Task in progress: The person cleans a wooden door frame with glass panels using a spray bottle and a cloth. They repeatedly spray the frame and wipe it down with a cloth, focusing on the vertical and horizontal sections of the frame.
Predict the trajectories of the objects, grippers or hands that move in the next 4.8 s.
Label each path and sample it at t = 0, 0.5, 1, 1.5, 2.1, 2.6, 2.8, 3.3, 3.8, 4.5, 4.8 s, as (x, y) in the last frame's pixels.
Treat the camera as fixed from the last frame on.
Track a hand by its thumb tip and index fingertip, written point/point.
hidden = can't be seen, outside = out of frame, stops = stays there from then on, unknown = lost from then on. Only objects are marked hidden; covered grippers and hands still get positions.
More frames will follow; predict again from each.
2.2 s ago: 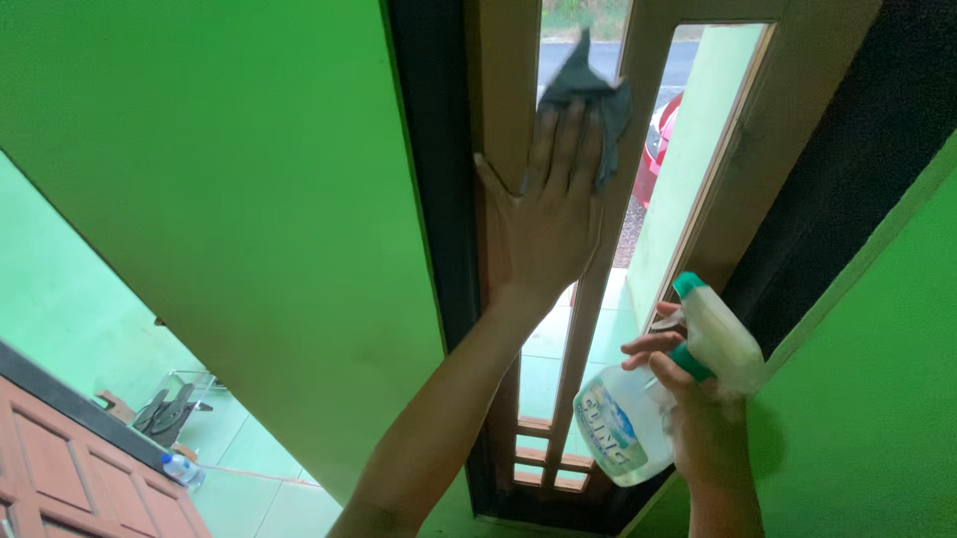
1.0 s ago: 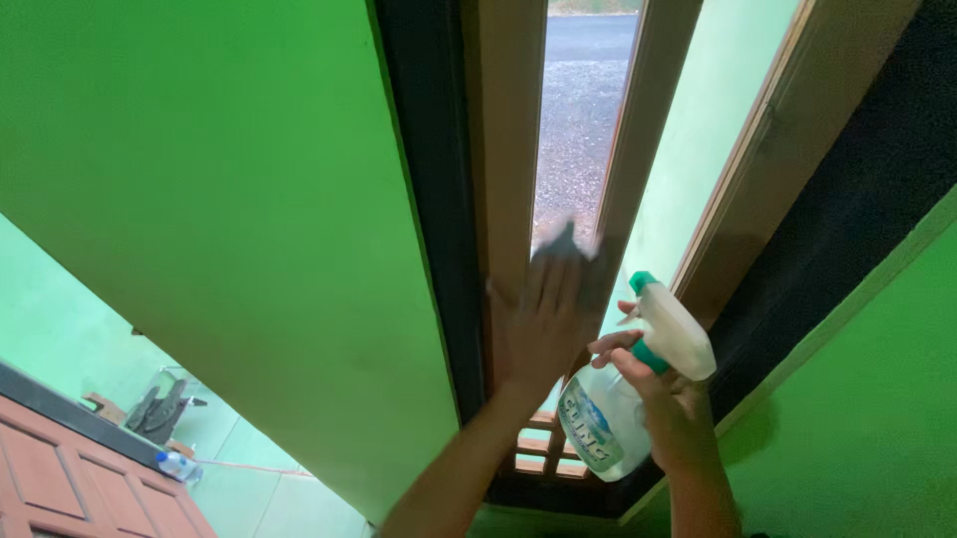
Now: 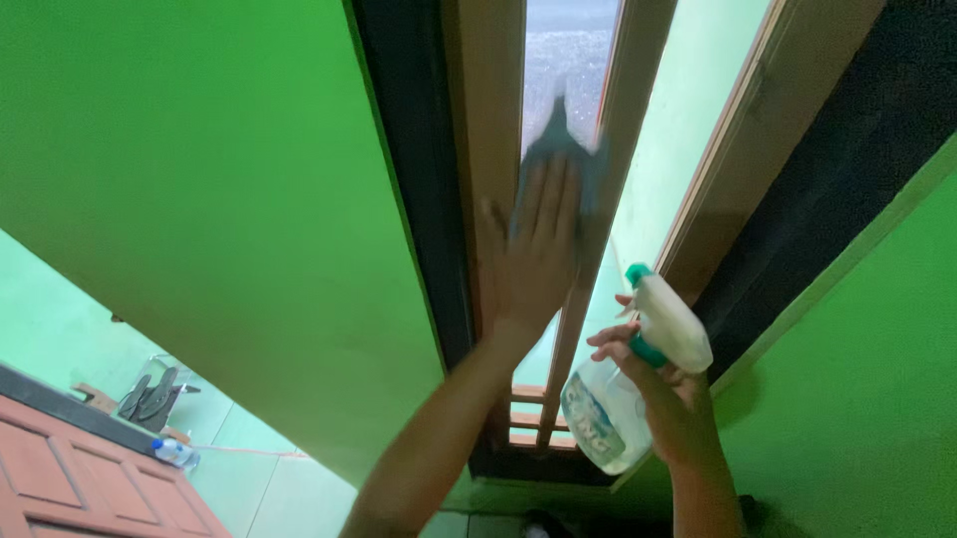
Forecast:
gray cleaning cloth: (558, 161) (566, 184) (484, 388) (293, 462) (251, 518) (280, 508) (276, 496) (446, 346) (541, 137) (559, 40) (565, 12)
clear spray bottle with green nozzle: (628, 377) (625, 383) (575, 413) (389, 466) (330, 510) (353, 507) (362, 500) (533, 442) (614, 404) (614, 384) (609, 381)
left hand: (565, 252)/(562, 193) (566, 249)/(573, 203) (455, 393)/(468, 372) (257, 483)/(289, 434) outside/(251, 492) outside/(284, 489) (236, 532)/(273, 468) (476, 429)/(437, 353) (583, 215)/(558, 141) (589, 112)/(588, 30) (607, 92)/outside
right hand: (613, 347)/(622, 305) (612, 355)/(622, 311) (557, 385)/(564, 342) (367, 445)/(369, 392) (302, 490)/(311, 434) (326, 483)/(333, 431) (340, 471)/(347, 422) (522, 411)/(535, 358) (608, 365)/(630, 311) (599, 343)/(619, 284) (591, 341)/(609, 286)

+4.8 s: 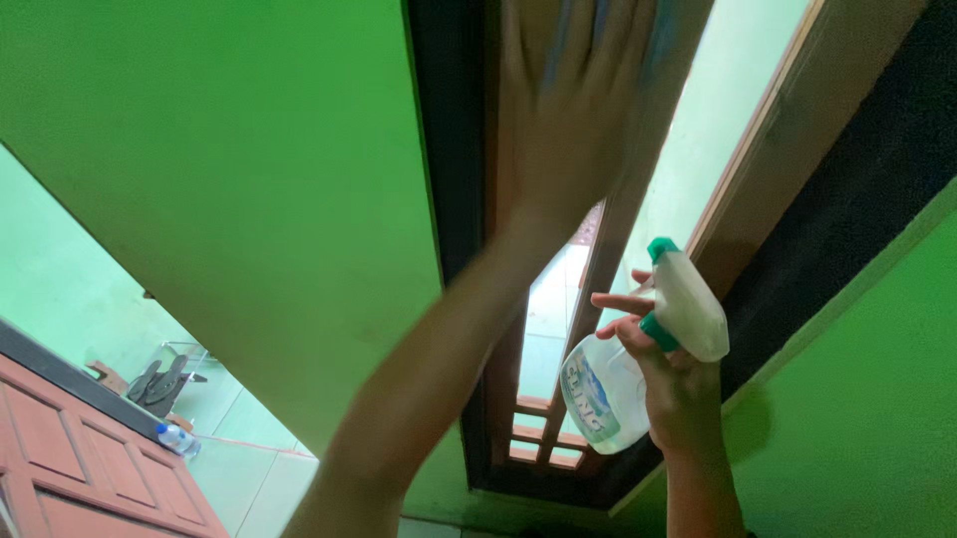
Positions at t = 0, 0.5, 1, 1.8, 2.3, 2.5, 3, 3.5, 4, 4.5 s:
gray cleaning cloth: (610, 22) (618, 41) outside (628, 51) (603, 73) (571, 203) outside (582, 203) (567, 251) (559, 287)
clear spray bottle with green nozzle: (636, 356) (665, 322) (668, 327) (664, 327) (657, 330) (658, 352) (702, 331) (679, 345) (658, 351) (652, 355)
left hand: (644, 95)/(640, 3) (645, 134)/(635, 61) (676, 58)/outside (644, 135)/(655, 55) (626, 164)/(623, 87) (595, 265)/(585, 209) outside (610, 266)/(605, 198) (586, 303)/(581, 252) (581, 331)/(573, 285)
right hand: (621, 317)/(639, 270) (644, 289)/(673, 230) (647, 292)/(667, 240) (648, 292)/(669, 240) (646, 296)/(682, 226) (658, 292)/(663, 248) (707, 251)/(708, 197) (684, 266)/(682, 232) (660, 291)/(663, 266) (648, 308)/(657, 272)

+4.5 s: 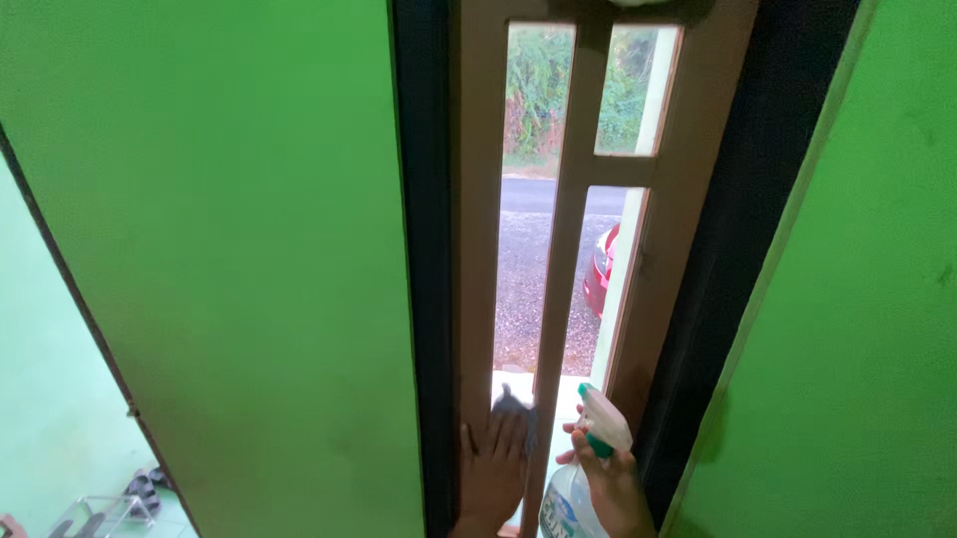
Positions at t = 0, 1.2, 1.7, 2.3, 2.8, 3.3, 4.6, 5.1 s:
gray cleaning cloth: (511, 412) (519, 422) (504, 426) (507, 414) (507, 441) (511, 412) (576, 351) (567, 392)
clear spray bottle with green nozzle: (585, 471) (579, 475) (585, 468) (576, 474) (579, 486) (574, 491) (598, 498) (604, 513)
left hand: (530, 452)/(523, 410) (529, 459)/(517, 421) (525, 461)/(516, 422) (524, 451)/(518, 414) (525, 479)/(516, 444) (533, 453)/(521, 413) (573, 398)/(582, 367) (568, 435)/(568, 408)
right hand: (578, 431)/(584, 400) (575, 440)/(585, 408) (579, 435)/(587, 410) (572, 438)/(579, 415) (572, 458)/(581, 431) (572, 458)/(575, 435) (599, 459)/(605, 434) (601, 471)/(608, 451)

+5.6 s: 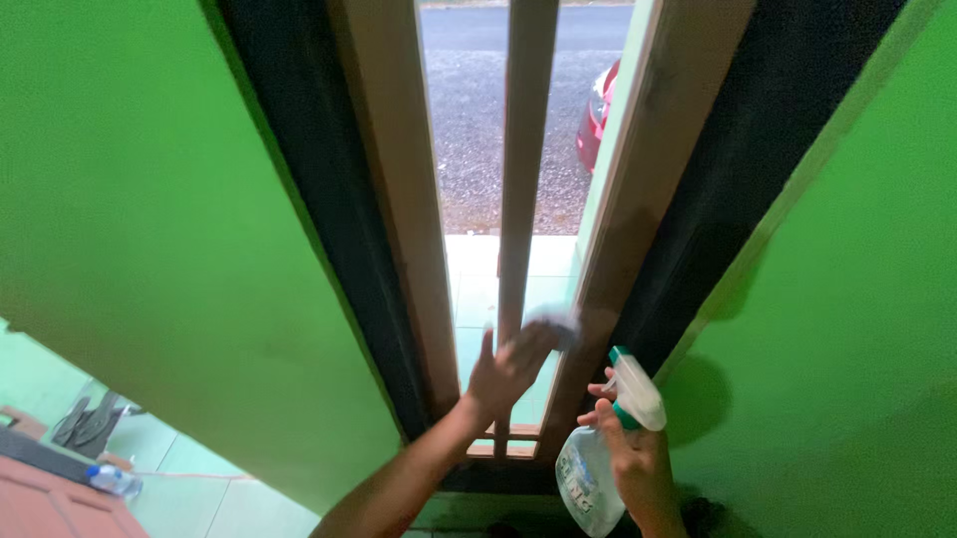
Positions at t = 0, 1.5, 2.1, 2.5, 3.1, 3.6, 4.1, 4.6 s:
gray cleaning cloth: (555, 329) (506, 403) (535, 385) (592, 391) (585, 322) (589, 282) (581, 260) (592, 209)
clear spray bottle with green nozzle: (604, 445) (538, 477) (520, 473) (502, 478) (486, 480) (509, 415) (507, 406) (504, 409)
left hand: (540, 354)/(555, 330) (453, 417)/(457, 402) (540, 472)/(519, 407) (508, 464)/(501, 431) (494, 478)/(479, 425) (525, 406)/(513, 364) (523, 396)/(509, 356) (520, 398)/(503, 358)
right hand: (604, 404)/(608, 375) (538, 435)/(543, 400) (506, 458)/(520, 402) (620, 407)/(621, 397) (557, 353)/(575, 324) (565, 318)/(586, 285) (571, 293)/(590, 266) (570, 272)/(591, 232)

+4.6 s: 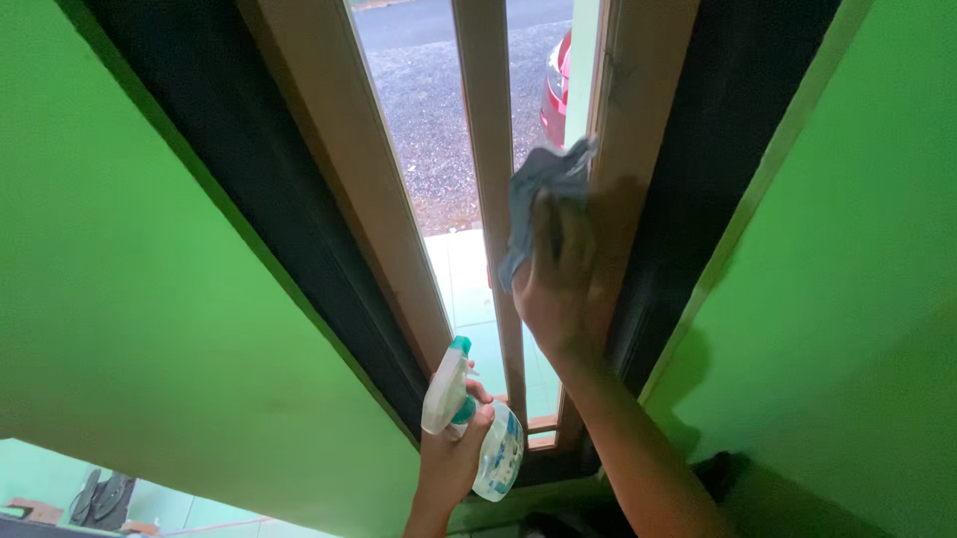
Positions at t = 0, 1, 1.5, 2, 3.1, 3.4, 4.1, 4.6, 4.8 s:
gray cleaning cloth: (544, 194) (541, 283) (532, 346) (538, 362) (529, 271) (536, 379) (540, 351) (552, 323) (548, 303)
clear spray bottle with green nozzle: (477, 423) (475, 436) (474, 445) (468, 442) (473, 454) (479, 455) (481, 444) (484, 426) (480, 429)
left hand: (492, 409)/(470, 368) (493, 419)/(476, 380) (491, 427)/(473, 389) (486, 436)/(467, 394) (488, 442)/(470, 403) (492, 446)/(474, 405) (488, 431)/(477, 394) (500, 414)/(485, 370) (495, 412)/(477, 368)
right hand: (532, 265)/(545, 220) (512, 323)/(541, 271) (517, 378)/(526, 343) (525, 387)/(534, 352) (516, 345)/(528, 300) (523, 412)/(531, 372) (510, 385)/(538, 348) (511, 367)/(543, 318) (509, 350)/(541, 306)

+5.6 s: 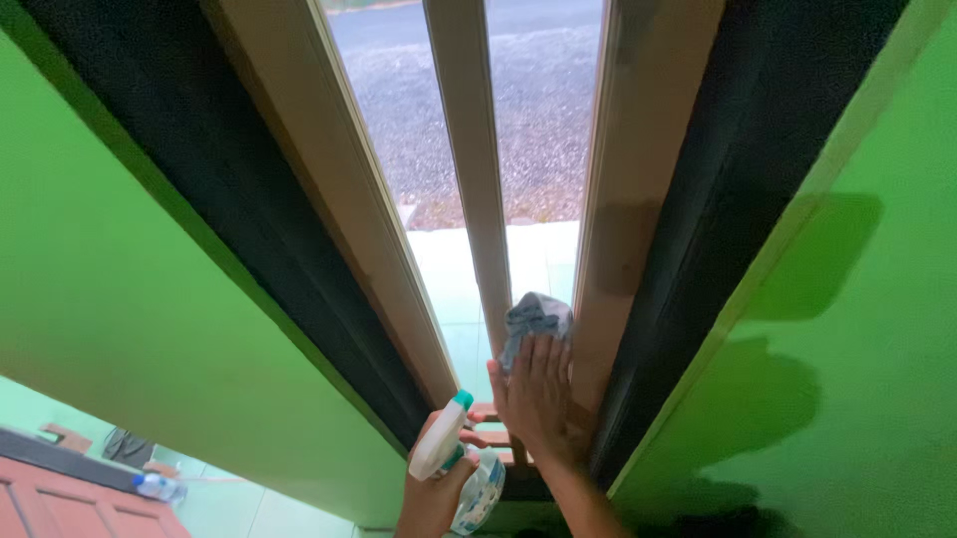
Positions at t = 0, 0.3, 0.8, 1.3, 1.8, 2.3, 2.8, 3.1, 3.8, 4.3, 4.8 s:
gray cleaning cloth: (535, 323) (536, 405) (530, 406) (535, 374) (537, 267) (528, 294) (521, 331) (526, 176) (533, 276) (539, 181) (526, 205)
clear spray bottle with green nozzle: (462, 468) (462, 470) (466, 466) (465, 466) (452, 478) (437, 477) (424, 457) (429, 455) (427, 456) (441, 459) (454, 457)
left hand: (479, 463)/(470, 414) (477, 463)/(470, 417) (481, 466)/(477, 420) (477, 467)/(475, 425) (468, 477)/(459, 429) (461, 471)/(448, 423) (446, 452)/(436, 394) (447, 441)/(443, 390) (448, 446)/(441, 399) (460, 450)/(456, 403) (471, 447)/(468, 398)
right hand: (494, 371)/(530, 343) (501, 425)/(531, 391) (494, 429)/(525, 398) (496, 401)/(530, 377) (494, 339)/(529, 299) (479, 346)/(527, 303) (476, 372)/(521, 324) (474, 275)/(525, 215) (469, 331)/(529, 281) (469, 276)/(538, 215) (476, 288)/(528, 233)

